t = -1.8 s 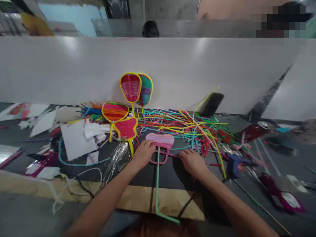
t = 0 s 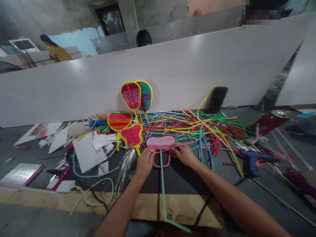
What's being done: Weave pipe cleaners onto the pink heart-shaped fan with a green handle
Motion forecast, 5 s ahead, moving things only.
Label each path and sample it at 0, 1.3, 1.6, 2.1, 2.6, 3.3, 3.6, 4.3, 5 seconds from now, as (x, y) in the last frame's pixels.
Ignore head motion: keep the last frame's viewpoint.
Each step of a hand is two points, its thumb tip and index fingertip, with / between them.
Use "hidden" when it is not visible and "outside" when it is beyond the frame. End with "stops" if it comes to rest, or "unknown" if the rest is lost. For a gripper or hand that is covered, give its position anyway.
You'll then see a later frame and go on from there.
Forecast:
pink pipe cleaner: (165, 150) (169, 151) (168, 151) (168, 150) (166, 149) (163, 150) (162, 150) (160, 150) (153, 145)
left hand: (153, 152)/(156, 152) (154, 153)/(159, 150) (153, 150)/(159, 149) (155, 153)/(159, 151) (156, 153)/(161, 150) (159, 152)/(161, 150) (159, 153)/(163, 148) (161, 153)/(164, 153) (152, 145)/(153, 145)
right hand: (172, 148)/(171, 149) (169, 152)/(167, 153) (165, 152)/(164, 153) (165, 151)/(164, 152) (164, 151)/(163, 153) (163, 152)/(162, 153) (164, 151)/(160, 151) (165, 150)/(160, 150) (170, 144)/(167, 144)

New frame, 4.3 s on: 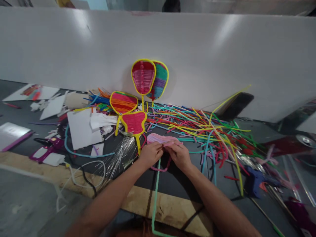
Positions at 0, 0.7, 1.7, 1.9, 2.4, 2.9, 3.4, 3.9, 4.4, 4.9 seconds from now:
pink heart-shaped fan with green handle: (161, 143) (161, 138) (152, 133) (158, 136) (162, 138) (159, 137) (160, 136) (162, 135) stops
pink pipe cleaner: (162, 145) (156, 138) (143, 134) (152, 139) (163, 144) (157, 142) (159, 141) (162, 140) stops
left hand: (161, 149)/(164, 149) (154, 138)/(155, 138) (148, 134)/(147, 134) (153, 137)/(152, 137) (159, 144)/(159, 143) (154, 141)/(153, 141) (152, 139)/(149, 138) (152, 138)/(147, 138) stops
right hand: (167, 147)/(162, 146) (175, 143)/(172, 141) (178, 146)/(187, 135) (170, 146)/(170, 141) (169, 144)/(169, 145) (172, 142)/(172, 144) (173, 142)/(174, 144) (174, 141)/(177, 143) stops

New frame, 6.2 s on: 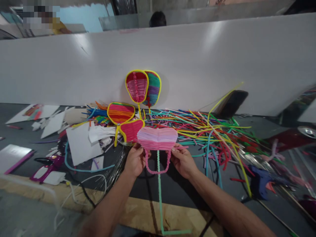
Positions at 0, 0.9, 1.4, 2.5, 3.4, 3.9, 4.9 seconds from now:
pink heart-shaped fan with green handle: (158, 144) (155, 146) (153, 146) (161, 149) (164, 149) (166, 148) (166, 148)
pink pipe cleaner: (158, 149) (156, 151) (154, 150) (160, 153) (164, 153) stops
left hand: (147, 147)/(143, 142) (156, 150)/(155, 147) (154, 149)/(153, 148) (163, 153)/(160, 147) (159, 149)/(156, 144) (152, 147)/(152, 144) (153, 147)/(152, 147)
right hand: (171, 149)/(172, 145) (170, 150)/(170, 147) (171, 150)/(170, 150) (165, 155)/(164, 154) (166, 153)/(164, 153) (168, 151)/(168, 150) (169, 152)/(169, 151)

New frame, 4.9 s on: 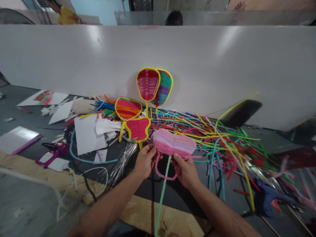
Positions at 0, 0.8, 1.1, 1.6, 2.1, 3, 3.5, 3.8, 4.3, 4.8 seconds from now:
left hand: (158, 147)/(157, 146) (161, 149)/(162, 148) (161, 150)/(161, 147) (161, 150)/(160, 149) (163, 152)/(161, 146) (162, 151)/(159, 147) (164, 152)/(161, 148) (165, 153)/(161, 148) (161, 149)/(159, 144) (160, 150)/(160, 146)
right hand: (174, 154)/(174, 152) (173, 154)/(173, 151) (173, 154)/(172, 151) (172, 154)/(173, 158) (172, 154)/(174, 162) (174, 153)/(171, 152) (173, 153)/(172, 154) stops

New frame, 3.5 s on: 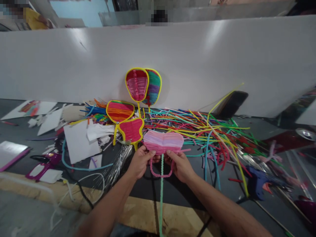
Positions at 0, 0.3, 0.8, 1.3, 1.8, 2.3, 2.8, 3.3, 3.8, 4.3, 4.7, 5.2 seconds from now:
pink heart-shaped fan with green handle: (163, 147) (163, 148) (163, 148) (163, 147) (163, 147) (162, 148) (159, 148) (155, 148) (151, 146) (152, 146) stops
pink pipe cleaner: (163, 152) (163, 152) (163, 152) (163, 152) (163, 152) (162, 153) (160, 152) (159, 152) stops
left hand: (158, 151)/(155, 147) (159, 152)/(155, 147) (154, 148)/(153, 144) (153, 150)/(154, 146) (152, 150)/(152, 148) (156, 155)/(154, 146) (155, 149)/(152, 143) (158, 151)/(151, 137) (153, 147)/(144, 134) (154, 148)/(147, 137) (157, 149)/(151, 136) (155, 149)/(153, 143)

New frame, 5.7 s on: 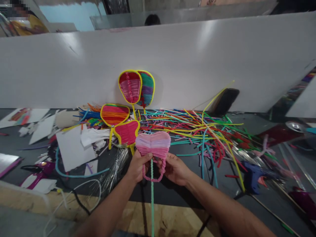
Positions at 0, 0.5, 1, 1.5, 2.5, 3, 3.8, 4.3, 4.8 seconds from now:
pink heart-shaped fan with green handle: (153, 149) (153, 148) (162, 146) (155, 143) (158, 145) (155, 145) (160, 148) (156, 146) (159, 149)
pink pipe cleaner: (155, 155) (154, 154) (168, 150) (160, 148) (159, 151) (158, 149) (162, 152) (158, 151) hidden
left hand: (154, 153)/(153, 146) (152, 152)/(149, 140) (167, 172)/(163, 147) (154, 153)/(151, 142) (147, 147)/(149, 148) (148, 147)/(149, 147) (154, 152)/(155, 150) (151, 150)/(151, 148) (151, 153)/(152, 151)
right hand: (163, 155)/(161, 159) (167, 154)/(164, 155) (163, 155)/(163, 160) (171, 147)/(171, 138) (166, 149)/(167, 150) (165, 152)/(165, 147) (169, 147)/(171, 142) (166, 155)/(163, 154) (181, 139)/(182, 132)

